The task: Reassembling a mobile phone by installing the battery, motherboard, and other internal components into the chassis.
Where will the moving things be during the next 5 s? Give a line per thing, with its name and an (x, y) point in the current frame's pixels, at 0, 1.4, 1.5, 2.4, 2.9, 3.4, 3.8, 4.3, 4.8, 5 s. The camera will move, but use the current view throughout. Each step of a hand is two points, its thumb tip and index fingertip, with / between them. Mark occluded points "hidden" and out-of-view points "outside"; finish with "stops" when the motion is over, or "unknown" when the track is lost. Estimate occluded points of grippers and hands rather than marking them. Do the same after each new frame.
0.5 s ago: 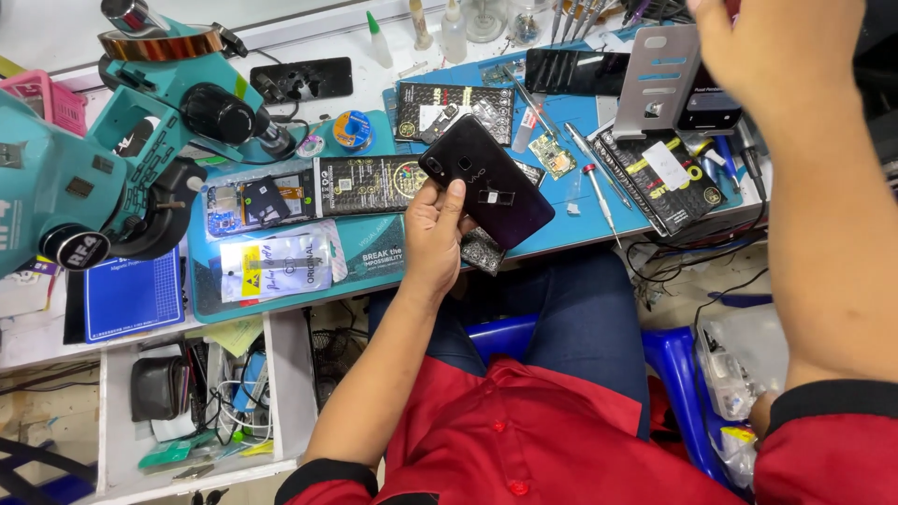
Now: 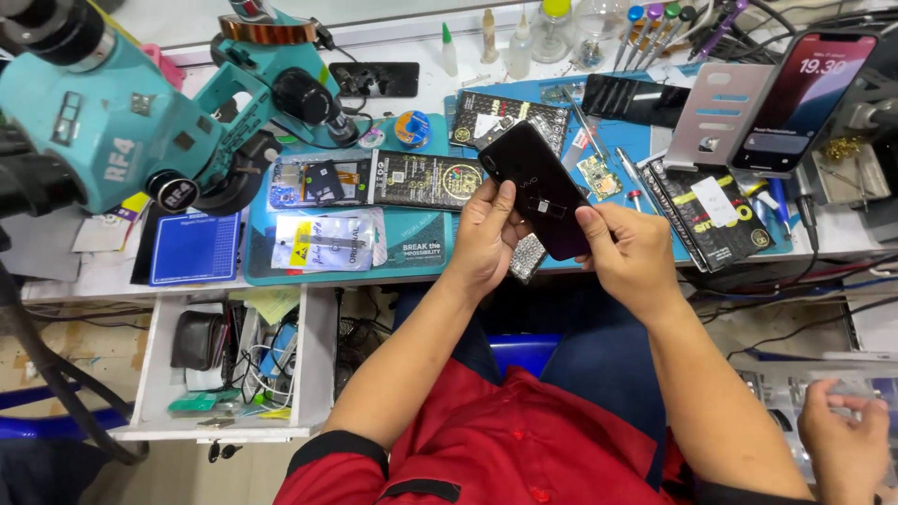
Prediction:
black smartphone with dark purple glossy back: (536, 189) (521, 178) (521, 180) (554, 202) (517, 180) (520, 193) (525, 194) (541, 182) (576, 174) (539, 158)
left hand: (510, 182)/(519, 173) (475, 148)/(473, 151) (476, 148)/(474, 152) (543, 183)/(544, 164) (464, 150)/(466, 138) (496, 165)/(496, 157) (524, 172)/(516, 169) (538, 174)/(531, 150) (540, 175)/(526, 141) (511, 162)/(485, 140)
right hand: (580, 213)/(574, 248) (564, 201)/(578, 190) (564, 203)/(580, 198) (550, 176)/(572, 168) (563, 195)/(572, 196) (536, 196)/(523, 186) (541, 200)/(538, 187) (562, 190)/(553, 182) (575, 187)/(587, 189) (584, 203)/(591, 200)

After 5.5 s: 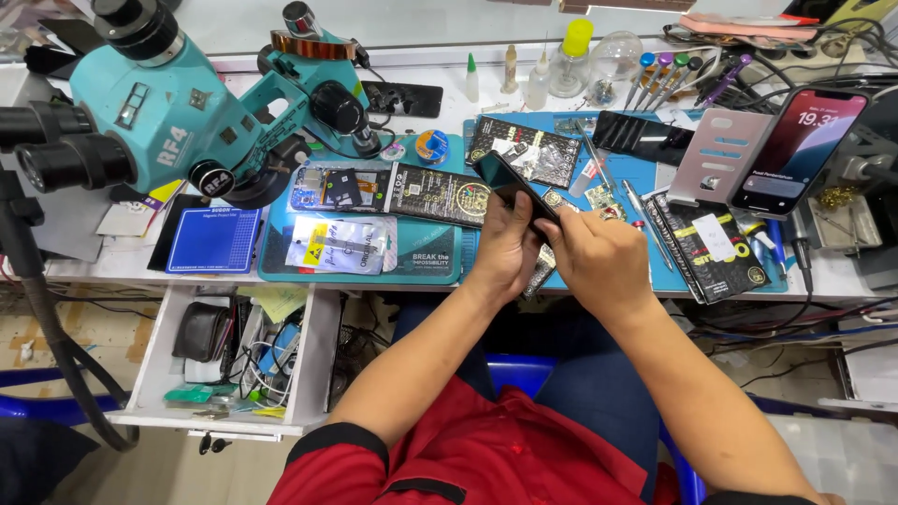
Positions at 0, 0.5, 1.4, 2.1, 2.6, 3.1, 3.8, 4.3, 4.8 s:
black smartphone with dark purple glossy back: (519, 192) (564, 211) (562, 234) (514, 206) (505, 198) (501, 200) (518, 202) (520, 201) (561, 226)
left hand: (520, 189)/(520, 194) (558, 217)/(562, 183) (558, 230)/(556, 220) (528, 209)/(494, 196) (487, 184)/(480, 156) (481, 182)/(493, 154) (494, 179)/(518, 164) (493, 174)/(525, 169) (569, 255)/(555, 206)
right hand: (549, 223)/(560, 212) (580, 215)/(590, 203) (572, 234)/(576, 206) (544, 220)/(543, 207) (626, 500)/(597, 394) (582, 479)/(541, 390) unknown

